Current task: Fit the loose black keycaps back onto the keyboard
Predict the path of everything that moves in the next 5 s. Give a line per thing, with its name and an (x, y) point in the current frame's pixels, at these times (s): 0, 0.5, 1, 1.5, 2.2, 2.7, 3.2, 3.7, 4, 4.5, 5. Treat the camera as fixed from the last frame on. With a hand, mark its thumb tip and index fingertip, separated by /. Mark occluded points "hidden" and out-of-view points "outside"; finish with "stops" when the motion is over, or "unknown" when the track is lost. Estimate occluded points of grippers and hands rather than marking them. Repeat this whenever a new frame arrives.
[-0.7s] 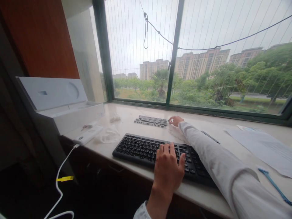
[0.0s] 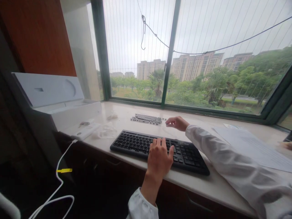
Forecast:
small black keycap: (167, 124) (174, 136) (174, 141) (172, 143) (173, 143) stops
left hand: (172, 146)/(166, 138) (172, 146)/(167, 139) (173, 147)/(167, 140) (172, 147)/(167, 140) (176, 150)/(174, 144) (177, 151)/(175, 144) (176, 152)/(176, 145) (176, 151)/(173, 144) (177, 152)/(176, 145) stops
right hand: (166, 126)/(166, 125) (174, 136)/(171, 135) (172, 142)/(172, 142) (171, 143)/(171, 142) (171, 144)/(171, 142) (172, 144)/(171, 143) (174, 145)/(171, 143) (173, 146)/(172, 143) (173, 147)/(172, 144) (173, 146)/(172, 145) (173, 146)/(174, 145)

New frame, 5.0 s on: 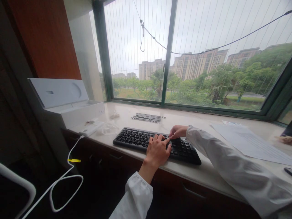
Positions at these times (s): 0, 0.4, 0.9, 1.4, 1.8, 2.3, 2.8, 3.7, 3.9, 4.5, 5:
small black keycap: (165, 117) (165, 117) (165, 117) (165, 117) (165, 117) (165, 117) (166, 116) (172, 134) (173, 133) (175, 136) (175, 136)
left hand: (172, 144)/(171, 141) (171, 145)/(171, 141) (171, 145)/(171, 141) (171, 144)/(168, 137) (170, 142)/(166, 136) (167, 141)/(163, 135) (167, 141)/(163, 136) (169, 142)/(165, 138) stops
right hand: (169, 140)/(171, 140) (170, 141)/(171, 139) (168, 140)/(170, 139) (170, 131)/(171, 130) (168, 119)/(169, 118) (165, 118)/(166, 117) (165, 116)/(166, 116) (171, 134)/(171, 134) (172, 136)/(172, 135) (173, 139)/(173, 138) (172, 139)/(172, 139)

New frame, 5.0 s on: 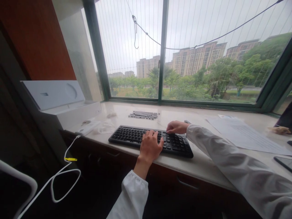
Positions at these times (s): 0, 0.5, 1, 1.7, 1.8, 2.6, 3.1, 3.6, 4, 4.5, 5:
left hand: (163, 137)/(159, 133) (163, 138)/(160, 133) (168, 135)/(167, 133) stops

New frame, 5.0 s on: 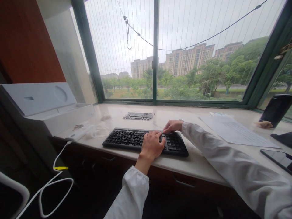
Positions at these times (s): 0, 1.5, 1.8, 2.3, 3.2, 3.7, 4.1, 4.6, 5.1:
small black keycap: (154, 114) (154, 114) (154, 114) (154, 114) (153, 113) (157, 110) (160, 123) (159, 131) (159, 134)
left hand: (165, 137)/(164, 133) (165, 137)/(163, 132) (165, 137)/(163, 132) (160, 134)/(160, 131) (142, 137)/(146, 142) (141, 136)/(144, 142) stops
right hand: (163, 134)/(163, 133) (161, 133)/(164, 133) (162, 134)/(165, 133) (164, 122)/(166, 122) (153, 114)/(154, 113) (156, 112)/(156, 111) (160, 125)/(160, 124) (160, 132)/(159, 131) (161, 133)/(159, 131)

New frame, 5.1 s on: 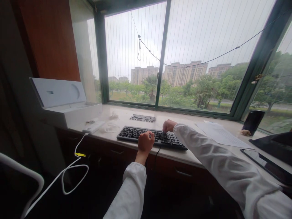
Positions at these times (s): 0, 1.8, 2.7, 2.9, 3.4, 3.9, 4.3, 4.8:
left hand: (151, 133)/(153, 137) (151, 132)/(152, 137) (151, 132)/(153, 137) (151, 132)/(153, 138) (151, 132)/(153, 138) (151, 133)/(153, 139) (163, 132)/(164, 131) (164, 132)/(165, 131)

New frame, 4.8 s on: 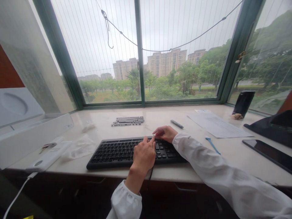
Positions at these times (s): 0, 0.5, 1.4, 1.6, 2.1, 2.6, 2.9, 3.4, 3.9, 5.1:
small black keycap: hidden hidden hidden hidden hidden hidden hidden (142, 120) (147, 145) (146, 155)
left hand: (155, 142)/(156, 138) (155, 142)/(156, 138) (153, 141)/(153, 138) (153, 141)/(152, 139) (153, 140)/(152, 140) (141, 126)/(139, 130) (140, 123)/(140, 122) (143, 121)/(143, 120) (146, 146)/(148, 144) (146, 157)/(148, 154)
right hand: (155, 138)/(153, 135) (156, 140)/(155, 137) (156, 135)/(156, 134) (154, 136)/(154, 136) (157, 136)/(156, 137) (158, 128)/(157, 128) (155, 131)/(155, 132) (155, 131)/(154, 133) (151, 137)/(151, 138) (148, 158)/(147, 154)

